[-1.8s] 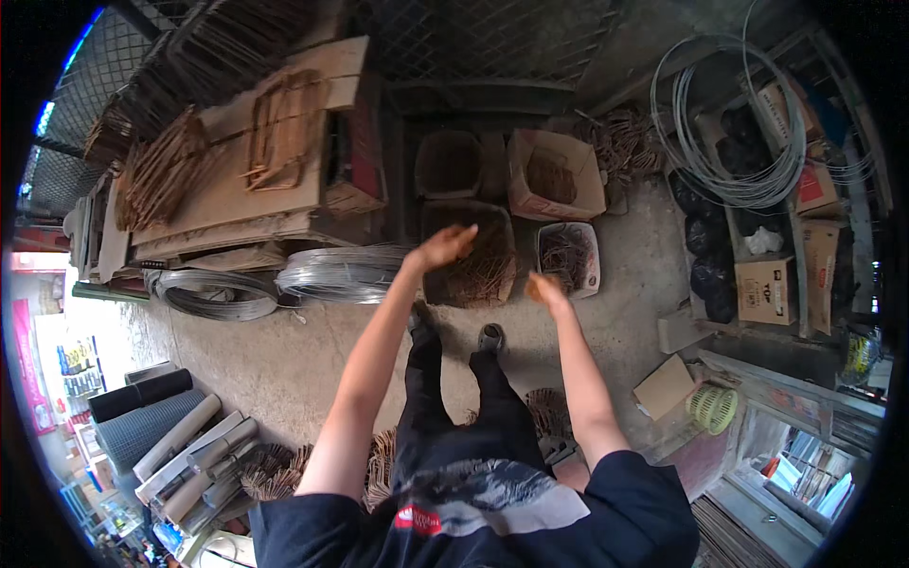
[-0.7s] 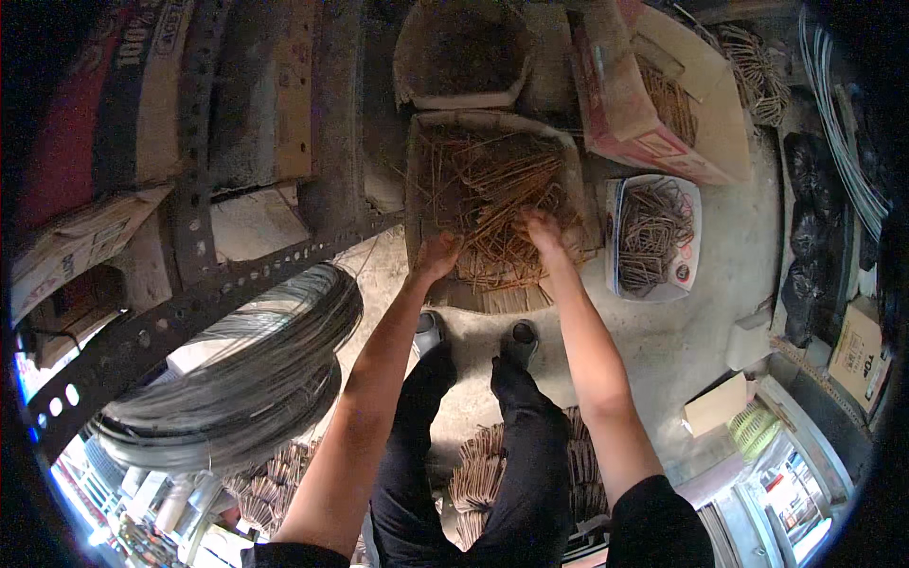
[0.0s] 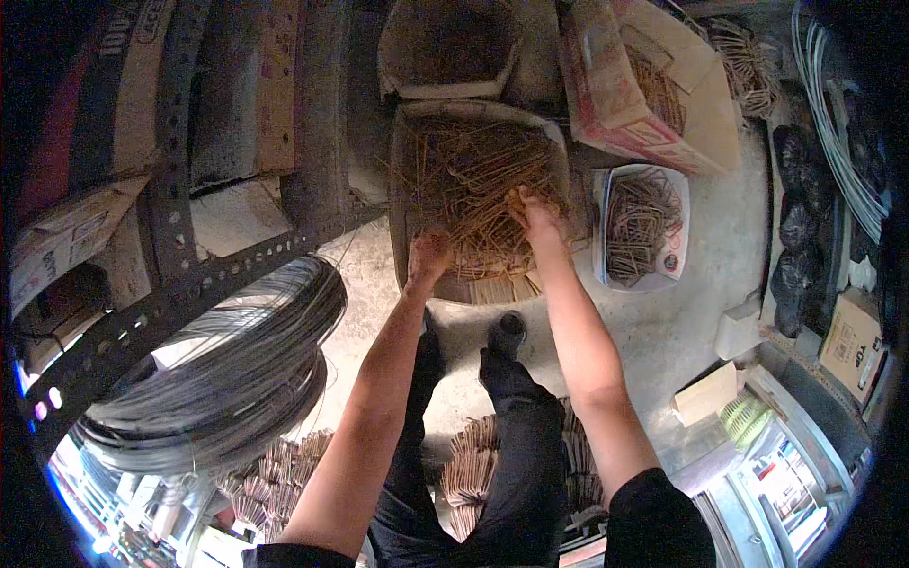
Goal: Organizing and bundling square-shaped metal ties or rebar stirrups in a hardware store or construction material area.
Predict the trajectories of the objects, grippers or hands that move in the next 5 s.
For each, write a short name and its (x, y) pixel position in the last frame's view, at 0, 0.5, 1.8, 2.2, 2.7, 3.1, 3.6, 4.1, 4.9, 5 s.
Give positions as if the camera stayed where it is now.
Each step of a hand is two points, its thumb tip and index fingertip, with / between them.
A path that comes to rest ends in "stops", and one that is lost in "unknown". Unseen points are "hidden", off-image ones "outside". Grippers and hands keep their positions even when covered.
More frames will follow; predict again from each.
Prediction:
small bunch of rusty rebar stirrups: (494, 203) (500, 220) (585, 315) hidden hidden hidden hidden hidden hidden hidden
left hand: (445, 237)/(446, 240) (445, 245)/(438, 248) (494, 243)/(518, 243) unknown
right hand: (520, 189)/(518, 187) (513, 236)/(511, 234) (614, 295)/(579, 293) unknown

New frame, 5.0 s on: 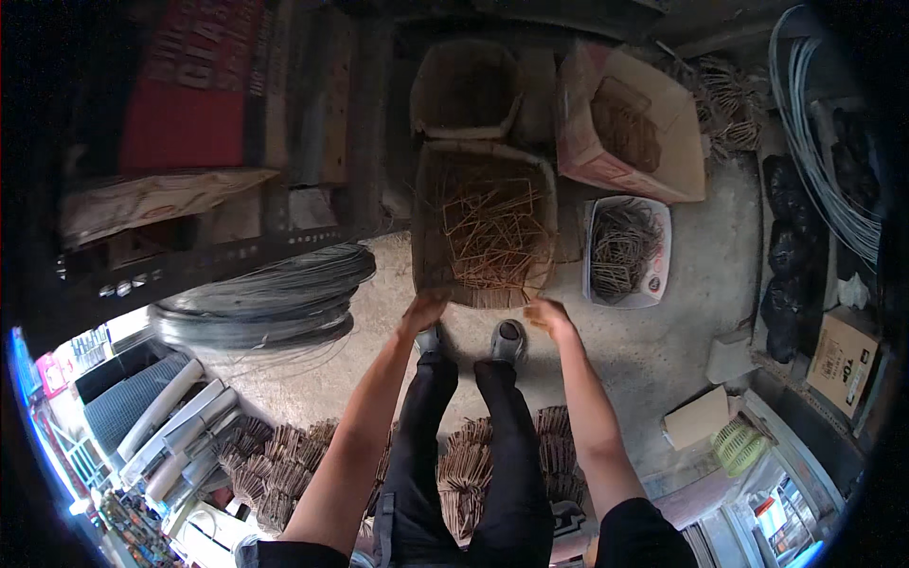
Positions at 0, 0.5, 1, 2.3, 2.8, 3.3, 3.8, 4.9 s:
pair of rusty rebar stirrups: hidden hidden (505, 239) (585, 270) hidden hidden hidden hidden
left hand: (444, 300)/(445, 299) (501, 224)/(489, 214) (474, 239)/(471, 235) (478, 292)/(472, 286) (551, 227)/(489, 138) unknown
right hand: (532, 297)/(529, 301) (562, 246)/(571, 240) (520, 244)/(510, 245) (597, 249)/(583, 275) unknown

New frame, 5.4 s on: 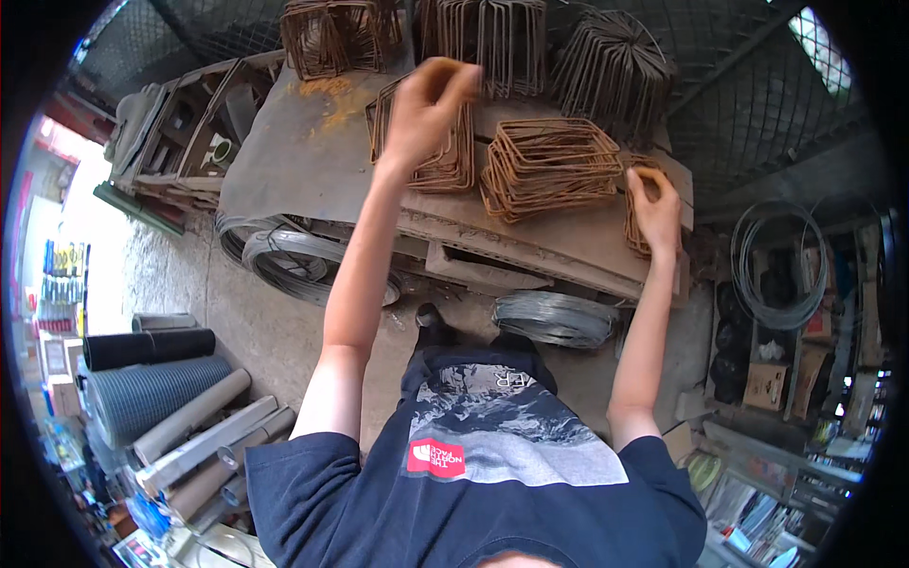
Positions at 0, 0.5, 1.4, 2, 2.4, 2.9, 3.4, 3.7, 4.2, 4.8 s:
rusty rectangular rebar stirrup: hidden hidden hidden hidden hidden hidden hidden hidden (652, 210) (662, 194)
left hand: (477, 76)/(474, 71) (425, 97)/(411, 95) (477, 103)/(479, 100) (483, 106)/(486, 104) (488, 109)/(493, 113) (483, 105)/(481, 103) (459, 96)/(457, 91) (482, 82)/(478, 77) (659, 174)/(653, 161) (647, 233)/(646, 197)
right hand: (632, 173)/(637, 171) (537, 125)/(541, 119) (517, 111)/(509, 115) (501, 108)/(492, 113) (508, 109)/(498, 112) (515, 120)/(516, 120) (616, 133)/(614, 136) (643, 197)/(650, 204) (669, 226)/(678, 226) (691, 219)/(692, 216)

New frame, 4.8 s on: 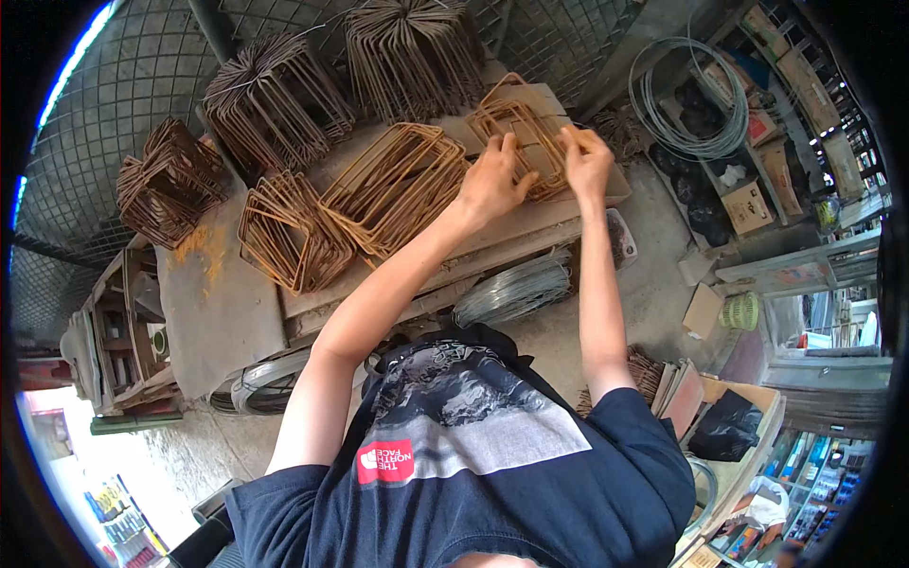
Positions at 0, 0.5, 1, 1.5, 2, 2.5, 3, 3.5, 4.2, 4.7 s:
rusty rectangular rebar stirrup: (523, 129) (525, 81) (345, 109) (369, 152) (395, 152) (397, 153) (391, 160) hidden hidden hidden
left hand: (531, 176)/(509, 144) (475, 39)/(465, 22) (268, 95)/(271, 92) (333, 186)/(326, 200) (374, 205)/(332, 188) (378, 208)/(330, 190) (352, 201)/(341, 194) (440, 140)/(407, 129) (496, 122)/(495, 100) (483, 132)/(477, 108)
right hand: (567, 132)/(567, 127) (588, 74)/(574, 70) (419, 82)/(415, 84) (411, 96)/(412, 86) (434, 91)/(437, 81) (444, 92)/(445, 83) (417, 102)/(422, 90) (538, 113)/(550, 118) (548, 175)/(574, 181) (537, 182)/(575, 161)

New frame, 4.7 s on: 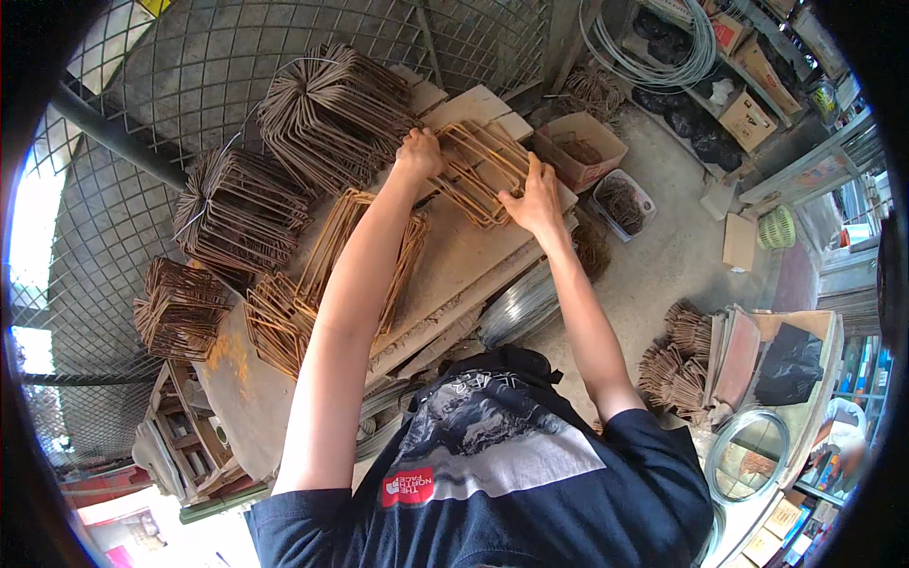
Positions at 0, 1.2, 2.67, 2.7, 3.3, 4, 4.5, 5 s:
rusty rectangular rebar stirrup: (480, 169) (506, 178) (313, 255) (313, 253) (324, 244) (342, 254) hidden hidden
left hand: (434, 159)/(421, 136) (453, 150)/(454, 148) (278, 300)/(282, 308) (279, 298)/(279, 306) (302, 297)/(280, 292) (313, 314)/(294, 311) (407, 219)/(379, 201) (449, 160)/(445, 153)
right hand: (503, 192)/(536, 154) (548, 203)/(562, 193) (348, 182)/(353, 177) (350, 181)/(355, 176) (358, 167)/(361, 160) (372, 174)/(380, 165) (508, 140)/(524, 138) (548, 195)/(567, 192)

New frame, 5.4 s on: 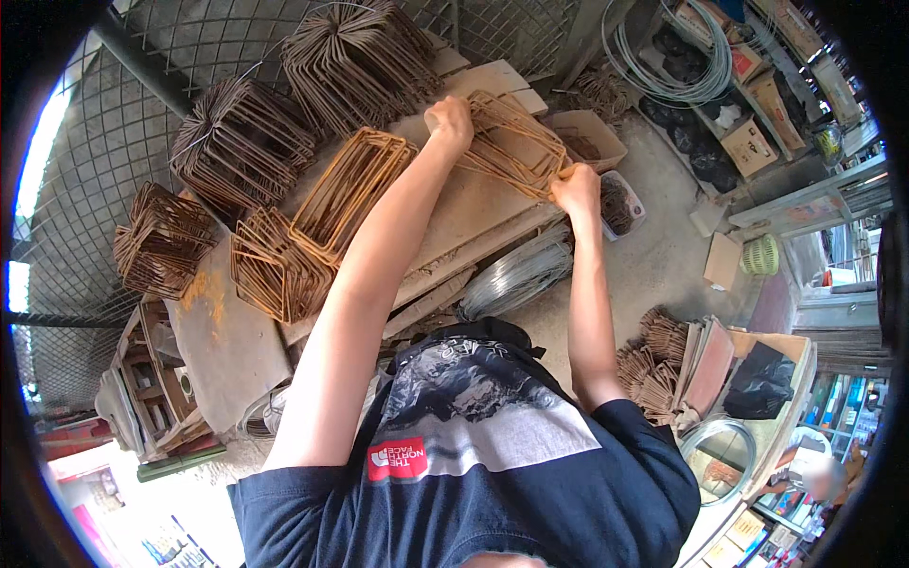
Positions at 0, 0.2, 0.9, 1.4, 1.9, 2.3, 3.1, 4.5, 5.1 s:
rusty rectangular rebar stirrup: (511, 145) (512, 143) (512, 119) (295, 114) (253, 240) (237, 217) (265, 268) stops
rusty rectangular rebar stirrup: hidden hidden hidden hidden hidden hidden hidden (507, 143) (518, 120)
left hand: (456, 123)/(456, 118) (452, 123)/(450, 118) (449, 71)/(447, 66) (183, 85)/(169, 94) (194, 243)/(187, 244) (178, 223)/(171, 223) (196, 244)/(187, 247) (456, 130)/(450, 121) (461, 90)/(462, 79)
right hand: (550, 177)/(561, 178) (550, 177)/(559, 179) (563, 143)/(574, 137) (345, 115)/(359, 78) (267, 249)/(291, 195) (250, 232)/(274, 181) (280, 255)/(299, 225) (554, 170)/(563, 168) (583, 133)/(584, 127)

